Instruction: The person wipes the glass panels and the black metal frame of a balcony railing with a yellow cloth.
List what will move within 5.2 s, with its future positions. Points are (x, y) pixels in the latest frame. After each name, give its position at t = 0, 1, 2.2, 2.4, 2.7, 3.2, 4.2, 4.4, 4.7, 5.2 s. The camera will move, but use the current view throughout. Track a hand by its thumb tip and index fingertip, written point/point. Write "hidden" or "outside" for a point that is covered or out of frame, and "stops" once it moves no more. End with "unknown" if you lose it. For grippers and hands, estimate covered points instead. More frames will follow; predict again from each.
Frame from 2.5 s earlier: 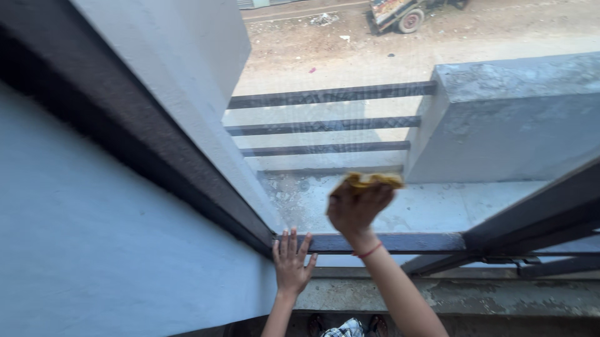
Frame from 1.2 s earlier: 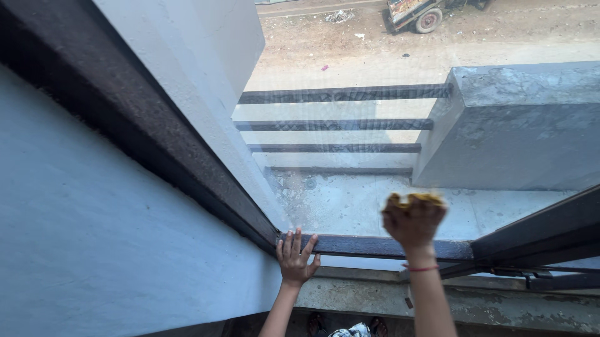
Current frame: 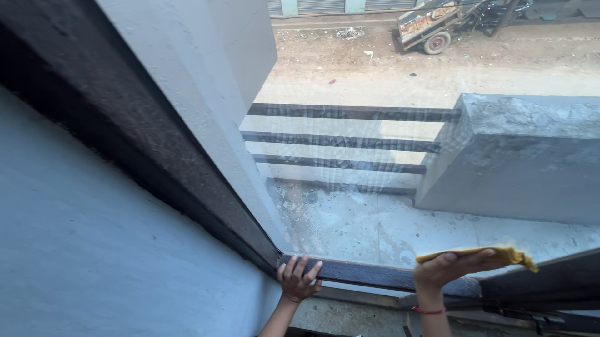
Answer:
yellow cloth: (476, 255) (299, 241) (425, 262) (464, 266) (407, 265) (400, 270) outside outside outside outside
right hand: (451, 255)/(491, 251) (288, 250)/(285, 237) (438, 267)/(468, 266) (476, 268)/(504, 268) (426, 271)/(454, 268) (421, 280)/(447, 270) (595, 223)/outside outside outside (535, 236)/(599, 205)

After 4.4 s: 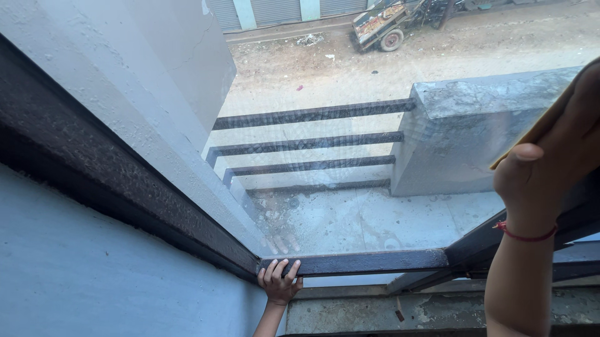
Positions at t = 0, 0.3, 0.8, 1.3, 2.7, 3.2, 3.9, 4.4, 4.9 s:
yellow cloth: (551, 114) (570, 101) (518, 170) (475, 213) (388, 241) (411, 242) (415, 244) (372, 246) (418, 246)
right hand: (520, 160)/(582, 73) (519, 157)/(585, 85) (465, 200)/(507, 166) (433, 230)/(466, 210) (410, 239)/(428, 239) (442, 240)/(453, 242) (446, 242)/(458, 242) (390, 246)/(409, 243) (449, 243)/(460, 239)

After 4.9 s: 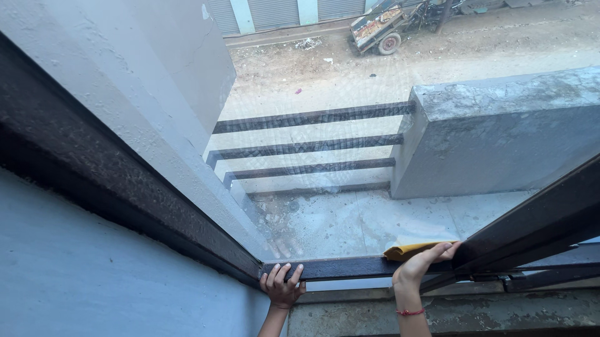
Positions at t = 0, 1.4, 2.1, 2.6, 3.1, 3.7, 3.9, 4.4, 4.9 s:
yellow cloth: (416, 250) (499, 186) (503, 181) (525, 155) (543, 128) (305, 153) (302, 161) (512, 131) outside
right hand: (447, 246)/(458, 242) (457, 215)/(482, 182) (481, 194)/(487, 173) (485, 173)/(509, 145) (525, 140)/(582, 91) (250, 187)/(273, 137) (252, 201)/(256, 155) (441, 172)/(486, 115) (513, 138)/(598, 68)

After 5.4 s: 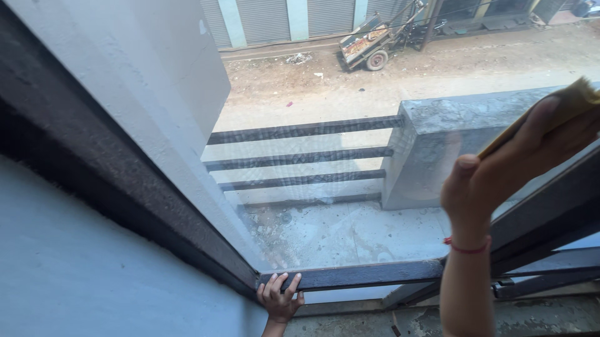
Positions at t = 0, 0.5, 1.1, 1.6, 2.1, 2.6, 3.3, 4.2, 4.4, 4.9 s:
yellow cloth: (544, 117) (325, 169) (253, 166) (263, 203) (278, 227) (243, 172) (276, 183) (526, 143) (523, 147) (482, 171)
left hand: (301, 289)/(298, 276) (304, 289)/(301, 276) (303, 293)/(301, 279) (302, 294)/(298, 282) (304, 296)/(301, 285) (302, 297)/(299, 282) (302, 298)/(301, 284) (299, 297)/(295, 282) (311, 297)/(304, 278) (322, 292)/(320, 275)
right hand: (471, 162)/(541, 118) (261, 199)/(289, 147) (214, 187)/(211, 152) (231, 217)/(229, 194) (257, 238)/(249, 224) (215, 184)/(205, 160) (249, 198)/(247, 165) (527, 146)/(561, 114) (525, 151)/(556, 113) (476, 179)/(518, 165)

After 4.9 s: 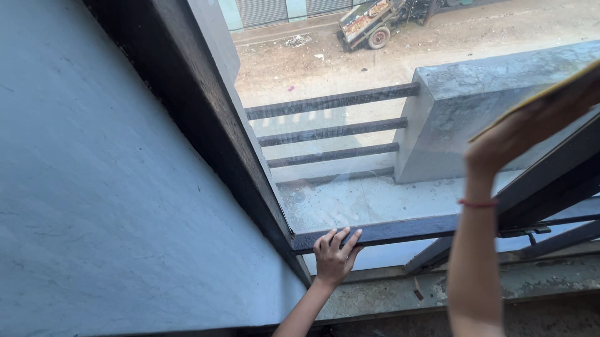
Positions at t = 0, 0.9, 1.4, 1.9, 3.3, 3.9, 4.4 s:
yellow cloth: (536, 100) (307, 178) (460, 130) (540, 121) (296, 192) (406, 172) (510, 162)
right hand: (530, 109)/(577, 88) (279, 192)/(275, 174) (427, 151)/(454, 121) (550, 119)/(549, 100) (282, 205)/(271, 189) (380, 189)/(409, 169) (513, 171)/(547, 153)

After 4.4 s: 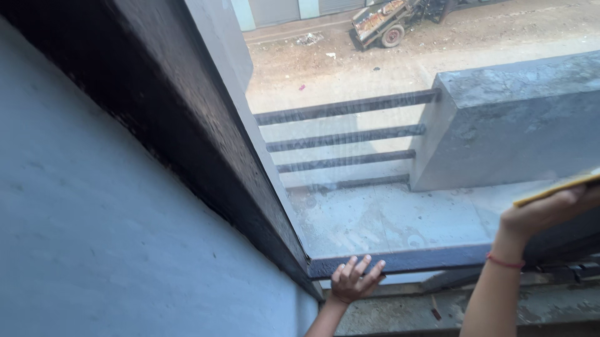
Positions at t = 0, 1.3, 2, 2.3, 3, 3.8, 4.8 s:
yellow cloth: (559, 187) (496, 204) (423, 233) (453, 228) (472, 232) outside (563, 198)
right hand: (564, 198)/outside (467, 212)/(509, 201) (426, 233)/(464, 230) (449, 227)/(489, 226) (471, 228)/(508, 225) outside (507, 216)/(563, 192)

